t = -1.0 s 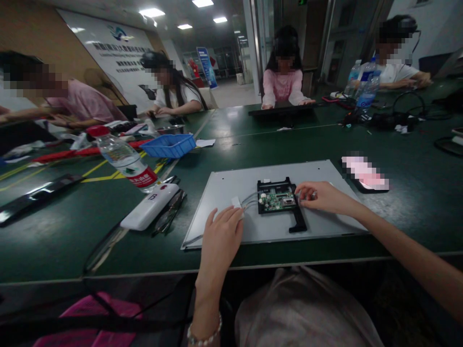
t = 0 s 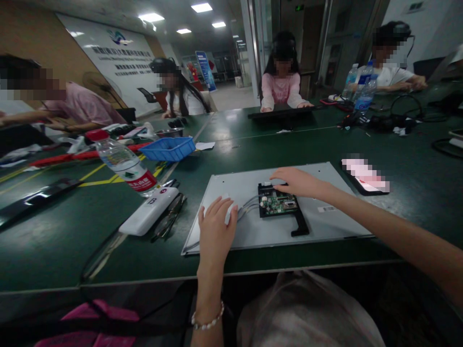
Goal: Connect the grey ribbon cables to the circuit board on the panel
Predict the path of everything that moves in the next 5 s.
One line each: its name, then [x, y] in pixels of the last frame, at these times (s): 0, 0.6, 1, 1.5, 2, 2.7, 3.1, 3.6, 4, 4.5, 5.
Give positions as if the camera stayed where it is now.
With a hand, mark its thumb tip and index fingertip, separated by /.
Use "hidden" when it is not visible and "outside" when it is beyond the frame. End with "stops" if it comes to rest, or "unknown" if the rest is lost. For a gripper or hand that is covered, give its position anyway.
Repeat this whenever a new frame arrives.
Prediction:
long white tape strip: [226, 200] [226, 200] hidden hidden hidden [231, 212] stops
small white tape piece: [318, 189] [318, 190] [318, 190] [318, 190] [318, 190] [318, 190] [318, 190] [318, 190] [316, 189] [317, 191] [302, 196]
small white tape piece: [267, 183] [292, 179] [307, 176] [307, 176] [306, 177] hidden hidden [268, 183] stops
left hand: [235, 209]/[237, 204] [234, 210]/[236, 204] [237, 213]/[233, 192] [232, 196]/[225, 176] [274, 199]/[275, 176] [265, 215]/[269, 175] [266, 217]/[271, 176] [265, 217]/[267, 176] unknown
right hand: [275, 188]/[269, 182] [300, 171]/[297, 174] [313, 170]/[308, 170] [311, 175]/[306, 174] [309, 179]/[305, 178] [276, 179]/[274, 180] [269, 186]/[267, 188] [306, 181]/[301, 181] [320, 191]/[315, 186] [320, 187]/[318, 187] [305, 194]/[306, 194]

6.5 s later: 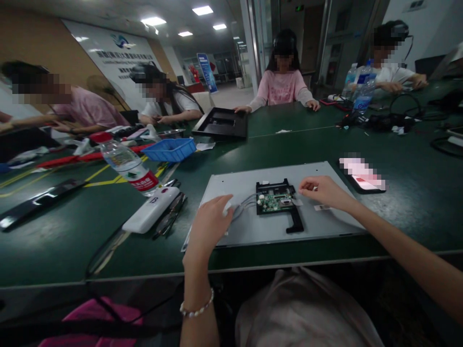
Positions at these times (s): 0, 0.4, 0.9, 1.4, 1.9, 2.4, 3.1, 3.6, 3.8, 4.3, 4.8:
long white tape strip: hidden [224, 200] [235, 210] [239, 217] [237, 214] [226, 201] [222, 201] stops
small white tape piece: [297, 201] [297, 201] [297, 201] [297, 201] [296, 201] [302, 192] [306, 191] [310, 190] stops
small white tape piece: [265, 182] [265, 182] [265, 182] [265, 182] [265, 182] [265, 182] [265, 182] [280, 171] [300, 177] stops
left hand: [233, 208]/[234, 197] [226, 209]/[229, 210] [236, 214]/[237, 213] [236, 222]/[238, 207] [243, 218]/[241, 205] [225, 208]/[230, 203] [230, 211]/[232, 206] [232, 213]/[233, 207] [232, 212]/[233, 206] [234, 214]/[231, 200] [233, 212]/[226, 198]
right hand: [302, 192]/[300, 194] [302, 191]/[299, 194] [301, 194]/[299, 196] [303, 193]/[299, 194] [299, 201]/[297, 198] [304, 196]/[302, 193] [273, 185]/[268, 180] [282, 173]/[280, 175] [301, 177]/[295, 176] [306, 178]/[299, 175] [306, 179]/[300, 175]

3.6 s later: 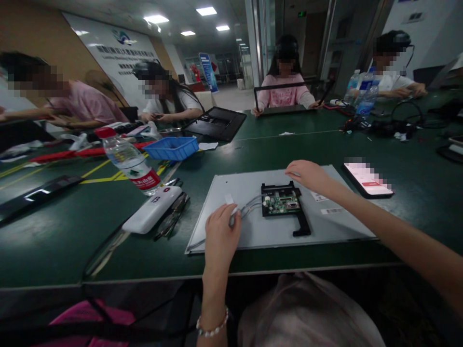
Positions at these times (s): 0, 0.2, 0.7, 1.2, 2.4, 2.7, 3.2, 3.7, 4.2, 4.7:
small white tape piece: [318, 197] [318, 197] [318, 197] [318, 197] [318, 197] [318, 197] [318, 197] [317, 189] [307, 201] [304, 200]
small white tape piece: [287, 173] [306, 179] [307, 179] [307, 179] [286, 184] stops
left hand: [238, 214]/[239, 207] [239, 213]/[239, 206] [241, 215]/[237, 200] [240, 213]/[232, 199] unknown
right hand: [289, 175]/[286, 177] [308, 179]/[301, 179] [313, 180]/[305, 177] [313, 181]/[306, 177] [288, 184]/[283, 186] [288, 186]/[283, 188] [305, 183]/[297, 178] [321, 189]/[316, 188] [309, 202]/[300, 194] [306, 203]/[297, 195]

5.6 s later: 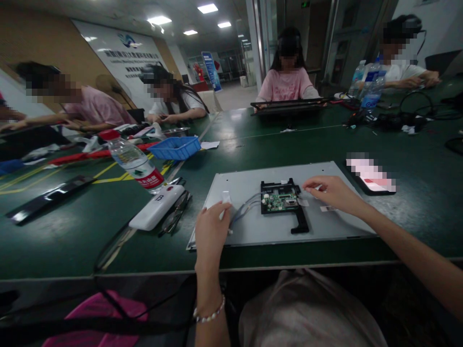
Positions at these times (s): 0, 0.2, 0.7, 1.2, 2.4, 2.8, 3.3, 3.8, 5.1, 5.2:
long white tape strip: [226, 199] [233, 209] [243, 216] [243, 216] [232, 197] stops
small white tape piece: [303, 202] [303, 202] [303, 202] [304, 202] [318, 190] stops
small white tape piece: [284, 182] [284, 182] [284, 182] [284, 182] [284, 182] [283, 181] [309, 178] [309, 176] [284, 184] [284, 184]
left hand: [228, 210]/[234, 207] [236, 220]/[243, 217] [242, 218]/[243, 208] [243, 218]/[242, 205] [236, 207]/[239, 208] [235, 207]/[235, 205] [253, 206]/[251, 195] [294, 217]/[287, 198] stops
right hand: [308, 191]/[302, 190] [308, 191]/[302, 190] [309, 191]/[302, 191] [308, 201]/[301, 197] [304, 183]/[299, 177] [280, 184]/[278, 179] [315, 179]/[306, 178] [313, 179]/[308, 180] [285, 183]/[282, 185] [285, 183]/[282, 186]

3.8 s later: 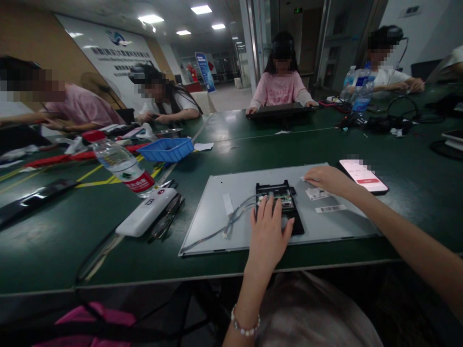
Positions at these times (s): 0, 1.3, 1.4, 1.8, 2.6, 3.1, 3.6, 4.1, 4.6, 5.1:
small white tape piece: [313, 191] [313, 191] [313, 191] [313, 191] [312, 192] [311, 193] [306, 196] [296, 200] stops
small white tape piece: [304, 178] [279, 186] stops
left hand: [290, 220]/[283, 201] [291, 221]/[284, 202] [290, 221]/[284, 202] [290, 221]/[283, 201] [291, 221]/[287, 203] [291, 222]/[287, 203] [291, 221]/[288, 203] [306, 219]/[300, 205] [304, 219]/[300, 205] [238, 214]/[238, 202]
right hand: [308, 181]/[304, 182] [281, 186]/[277, 188] [281, 186]/[277, 188] [297, 178]/[291, 177] [316, 194]/[311, 191] [314, 195]/[310, 192] [309, 195]/[305, 196] [300, 200]/[292, 195] [301, 203]/[289, 194] [303, 194]/[295, 190]

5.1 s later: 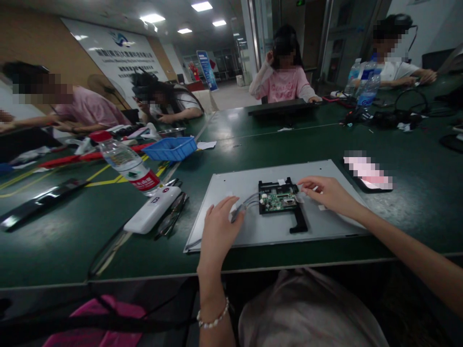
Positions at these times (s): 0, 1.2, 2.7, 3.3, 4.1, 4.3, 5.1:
long white tape strip: [235, 207] [241, 211] [231, 196] [231, 196] hidden hidden hidden
small white tape piece: [300, 197] [301, 197] hidden [313, 189] [313, 189] [313, 189] hidden
small white tape piece: [281, 181] [281, 181] [281, 181] [296, 167] [302, 177] [301, 178] [274, 179]
left hand: [241, 211]/[240, 199] [244, 217]/[245, 205] [237, 206]/[238, 204] [237, 206]/[238, 202] [265, 183]/[267, 169] [265, 204]/[269, 174] [266, 212]/[270, 178]
right hand: [305, 190]/[297, 186] [307, 192]/[298, 188] [295, 185]/[288, 180] [298, 169]/[292, 171] [302, 180]/[297, 177] [303, 178]/[299, 180] [281, 179]/[277, 182]

